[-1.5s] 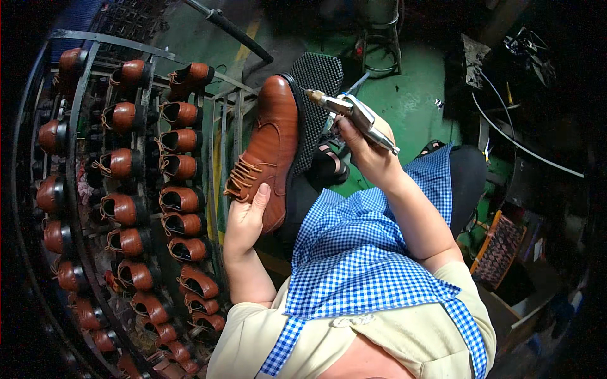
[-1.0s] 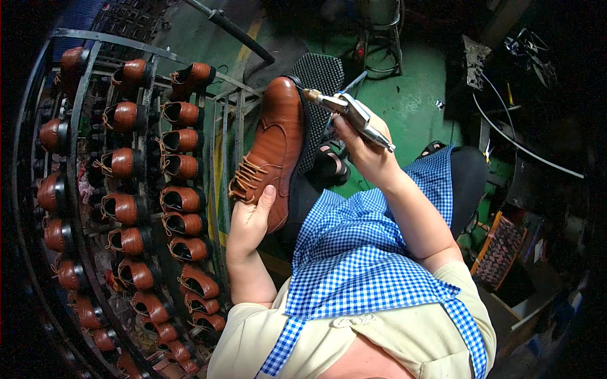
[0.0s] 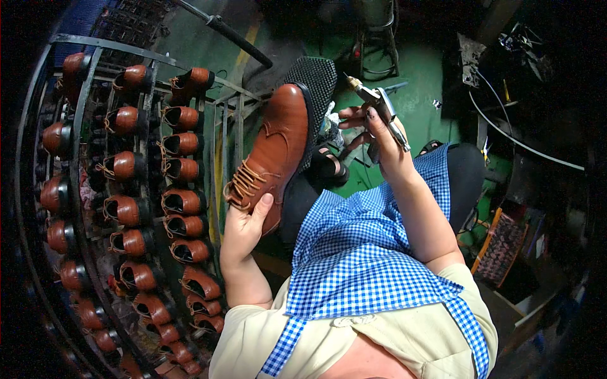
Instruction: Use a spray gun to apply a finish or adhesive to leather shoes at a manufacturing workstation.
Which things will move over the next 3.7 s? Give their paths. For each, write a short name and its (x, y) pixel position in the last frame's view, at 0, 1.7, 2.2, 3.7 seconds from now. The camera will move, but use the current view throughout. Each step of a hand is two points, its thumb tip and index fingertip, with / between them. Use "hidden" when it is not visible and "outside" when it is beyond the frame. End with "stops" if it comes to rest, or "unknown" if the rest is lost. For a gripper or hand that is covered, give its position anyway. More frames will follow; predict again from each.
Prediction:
silver spray gun: (381, 109) (380, 148) (369, 149) (362, 54)
brown leather shoe: (273, 153) (285, 185) (275, 187) (142, 366)
left hand: (267, 197)/(262, 173) (257, 212)/(258, 202) (270, 227)/(262, 202) outside/(149, 375)
right hand: (370, 108)/(351, 99) (368, 157)/(370, 148) (362, 158)/(364, 152) (356, 78)/(350, 62)

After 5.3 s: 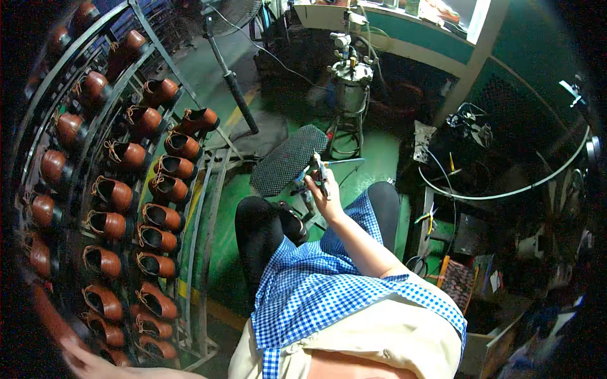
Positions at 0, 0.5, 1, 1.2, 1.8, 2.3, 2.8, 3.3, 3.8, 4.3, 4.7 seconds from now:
silver spray gun: (320, 174) (323, 167) (333, 164) (326, 164) (327, 170) (309, 195) (311, 198) (327, 202) (324, 198) (321, 197) (319, 201)
brown leather shoe: hidden (207, 177) (285, 148) (282, 148) (276, 155) (276, 156) (273, 159) (277, 162) stops
black textured swivel shoe platform: (288, 160) (288, 160) (288, 160) (288, 160) (288, 160) (288, 160) (288, 160) (299, 148) (301, 144) stops
left hand: (64, 322)/(58, 324) (202, 230)/(190, 223) (277, 198)/(269, 192) (271, 196)/(263, 187) (262, 212)/(263, 198) (265, 212)/(266, 197) (257, 213)/(263, 199) (255, 215)/(266, 204) (259, 217)/(269, 204) (257, 216)/(268, 204) (250, 216)/(268, 205)
right hand: (305, 179)/(312, 174) (308, 167)/(316, 154) (320, 161)/(323, 149) (315, 160)/(316, 148) (315, 169)/(316, 161) (307, 199)/(313, 195) (307, 202)/(313, 199) (317, 207)/(321, 206) (311, 204)/(317, 205) (309, 202)/(314, 201) (307, 208)/(312, 203)

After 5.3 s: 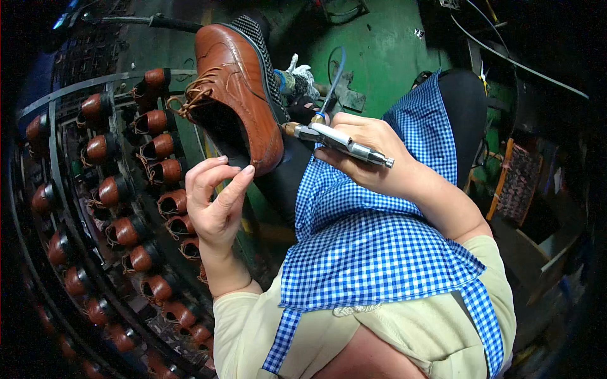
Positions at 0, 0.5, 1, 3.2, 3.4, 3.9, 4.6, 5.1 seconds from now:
silver spray gun: (337, 141) (342, 157) (362, 159) (298, 52) (291, 73) (298, 102) (305, 112) (327, 124)
brown leather shoe: (235, 97) (238, 98) (248, 93) (226, 80) (226, 83) (228, 74) (225, 86) (228, 93)
black textured swivel shoe platform: (256, 45) (260, 51) (254, 44) (267, 66) (268, 46) (280, 53) (269, 48) (252, 46)
left hand: (244, 184)/(251, 169) (248, 179)/(253, 165) (262, 161)/(269, 138) outside outside (183, 128)/(184, 113) (217, 169)/(211, 151) (239, 168)/(236, 148)
right hand: (319, 155)/(328, 149) (328, 171)/(334, 162) (345, 173)/(356, 165) (278, 59)/(288, 56) (273, 85)/(286, 80) (281, 115)/(294, 109) (291, 125)/(301, 119) (312, 140)/(320, 131)

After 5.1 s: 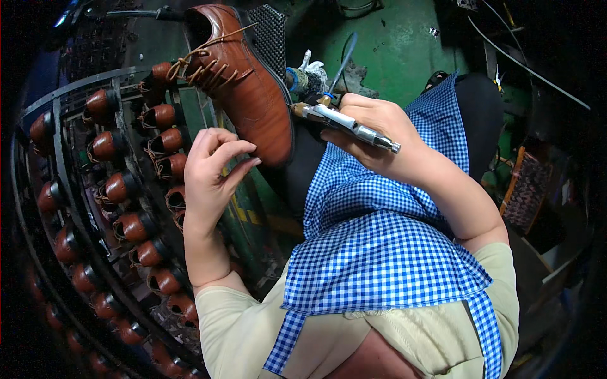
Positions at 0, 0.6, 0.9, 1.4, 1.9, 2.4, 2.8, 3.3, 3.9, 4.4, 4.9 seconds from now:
silver spray gun: (343, 123) (389, 136) (399, 134) (400, 88) (357, 42) (332, 49) (328, 69) (321, 91) (318, 124) (370, 73) (367, 39)
brown leather shoe: (242, 87) (241, 79) (247, 80) (249, 73) (270, 67) (251, 86) (252, 84) (252, 84) (250, 83) (240, 79) (258, 93)
black textured swivel shoe platform: (267, 40) (251, 39) (244, 41) (316, 101) (312, 60) (302, 42) (300, 31) (293, 32) (294, 32) (290, 36) (290, 36)
left hand: (252, 164)/(249, 144) (283, 139)/(307, 93) (301, 120)/(306, 74) (317, 68)/(297, 29) (296, 9)/(262, 7) (275, 1)/(238, 7) (270, 1)/(228, 2) (249, 3)/(211, 8) outside/(216, 8) (194, 16)/(189, 12) (257, 169)/(244, 163)
right hand: (328, 139)/(336, 130) (370, 152)/(383, 143) (378, 151)/(388, 141) (378, 97)/(388, 94) (330, 52)/(337, 46) (311, 61)/(317, 57) (310, 81)/(316, 76) (304, 106)/(315, 101) (299, 137)/(317, 132) (354, 80)/(354, 74) (349, 43)/(350, 47)

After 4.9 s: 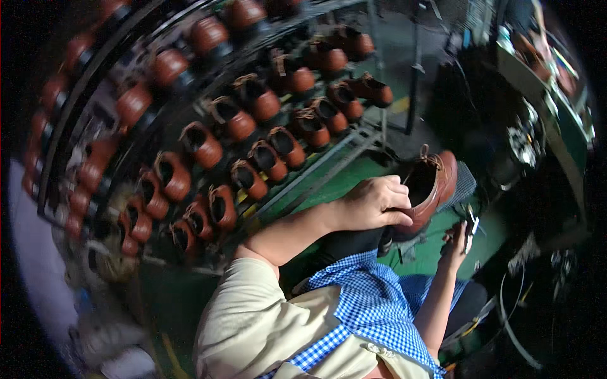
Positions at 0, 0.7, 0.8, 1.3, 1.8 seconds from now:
silver spray gun: (469, 230) (472, 208) (471, 208) stops
brown leather shoe: (427, 191) (114, 117) (107, 103) (130, 108) hidden
brown leather shoe: (134, 102) (134, 102) (134, 102) (134, 102) (148, 109)
left hand: (407, 226)/(401, 213) (114, 143)/(110, 144) (106, 122)/(103, 123) (134, 87)/(121, 73) (165, 107)/(155, 126)
right hand: (463, 222)/(458, 223) (460, 197)/(471, 185) (461, 198)/(472, 186) (463, 200)/(473, 188) (458, 204)/(467, 192)

